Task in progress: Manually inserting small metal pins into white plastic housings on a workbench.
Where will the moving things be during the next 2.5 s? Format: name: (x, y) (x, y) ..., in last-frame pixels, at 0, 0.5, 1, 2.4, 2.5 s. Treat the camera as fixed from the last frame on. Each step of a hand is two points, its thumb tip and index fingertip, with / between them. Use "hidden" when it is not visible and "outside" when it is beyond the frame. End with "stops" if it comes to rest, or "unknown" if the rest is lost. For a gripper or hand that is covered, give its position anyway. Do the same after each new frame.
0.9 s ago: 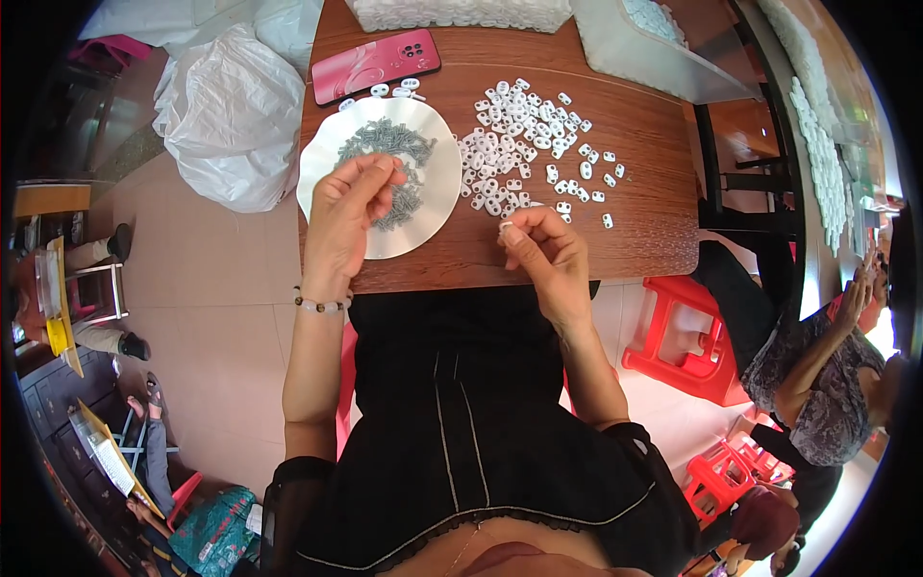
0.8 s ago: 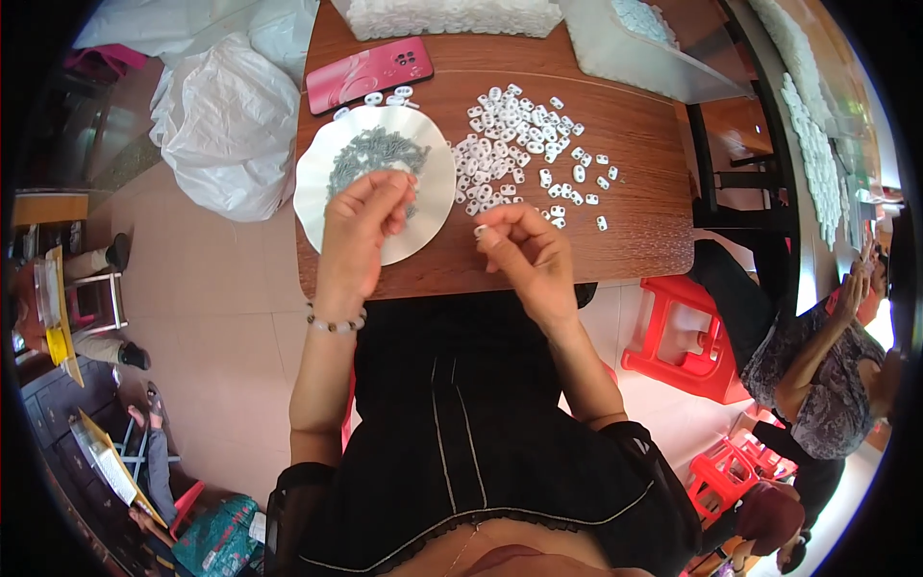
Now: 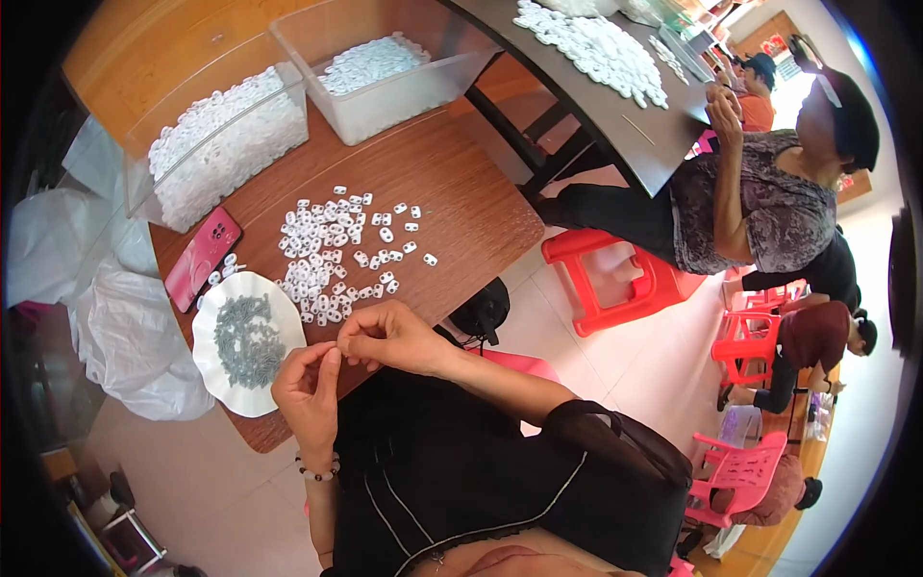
right hand: (345, 345)/(344, 352) (365, 344)/(356, 332) (361, 332)/(364, 335) (363, 342)/(368, 346) (363, 342)/(367, 346)

